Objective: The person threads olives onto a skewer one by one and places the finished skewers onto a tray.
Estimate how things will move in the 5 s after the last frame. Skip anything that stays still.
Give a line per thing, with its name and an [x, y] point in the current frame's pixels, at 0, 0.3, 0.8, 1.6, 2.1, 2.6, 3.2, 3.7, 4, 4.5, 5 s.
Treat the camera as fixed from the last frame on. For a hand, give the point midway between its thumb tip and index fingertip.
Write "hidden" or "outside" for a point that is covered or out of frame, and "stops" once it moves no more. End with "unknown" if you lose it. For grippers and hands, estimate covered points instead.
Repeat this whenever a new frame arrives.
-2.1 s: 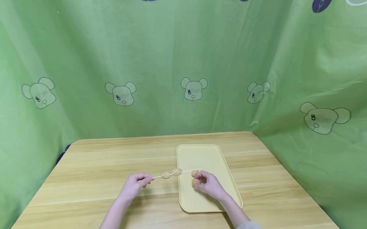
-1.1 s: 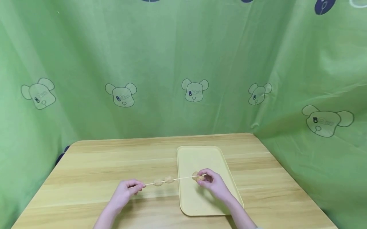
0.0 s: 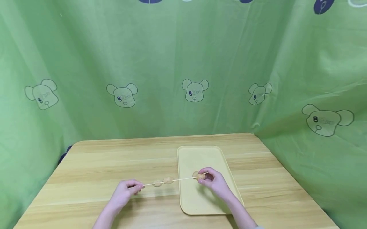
wooden skewer with olives: [163, 183] [163, 182] [164, 181] [167, 181] [170, 180] [170, 178] [170, 178] [171, 179] [172, 179] stops
yellow-brown olive: [201, 177] [201, 176] [200, 175] [199, 176] [199, 173] [198, 171] [195, 172] [193, 172] [191, 174] stops
left hand: [153, 185] [154, 185] [154, 185] [158, 184] [160, 184] [160, 182] [160, 182] [161, 183] [162, 184] stops
right hand: [207, 176] [207, 177] [206, 176] [206, 176] [205, 173] [207, 170] [206, 171] [203, 172] [202, 173] stops

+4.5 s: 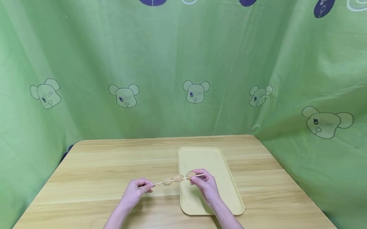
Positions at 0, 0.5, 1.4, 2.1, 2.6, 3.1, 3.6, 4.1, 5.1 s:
wooden skewer with olives: [173, 180] [174, 181] [167, 176] [163, 176] [162, 177] [162, 178] [162, 179] stops
yellow-brown olive: [192, 175] [191, 176] [184, 171] [180, 171] [180, 172] [179, 174] [179, 175] stops
left hand: [163, 185] [164, 185] [158, 181] [153, 182] [153, 181] [153, 183] stops
right hand: [201, 174] [200, 174] [209, 166] [211, 166] [208, 170] [205, 173] [204, 175] [205, 173] [206, 173]

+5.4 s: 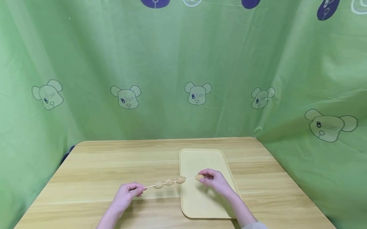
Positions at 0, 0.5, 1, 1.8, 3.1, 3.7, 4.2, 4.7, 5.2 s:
wooden skewer with olives: [163, 184] [163, 184] [163, 184] [164, 183] [167, 182] [169, 185] [168, 186] [172, 187] [179, 189]
yellow-brown olive: [181, 180] [181, 180] [180, 181] [182, 179] [184, 177] [186, 181] [186, 181] [189, 180] [193, 178]

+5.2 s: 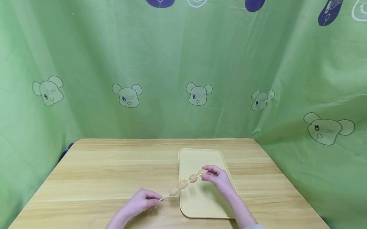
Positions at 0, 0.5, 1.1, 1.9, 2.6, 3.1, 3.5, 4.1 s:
wooden skewer with olives: [179, 188] [184, 192] [191, 191] [192, 173] [196, 169] [201, 175] [204, 178] [203, 178]
yellow-brown olive: [193, 178] [197, 179] [201, 177] [197, 159] [197, 156] [202, 165] stops
yellow-brown olive: [202, 172] [204, 172] [207, 168] [199, 152] [198, 149] [202, 158] stops
left hand: [171, 200] [179, 208] [189, 210] [197, 191] [205, 185] [212, 190] [215, 193] [215, 193]
right hand: [211, 171] [214, 170] [217, 167] [231, 170] [245, 192] stops

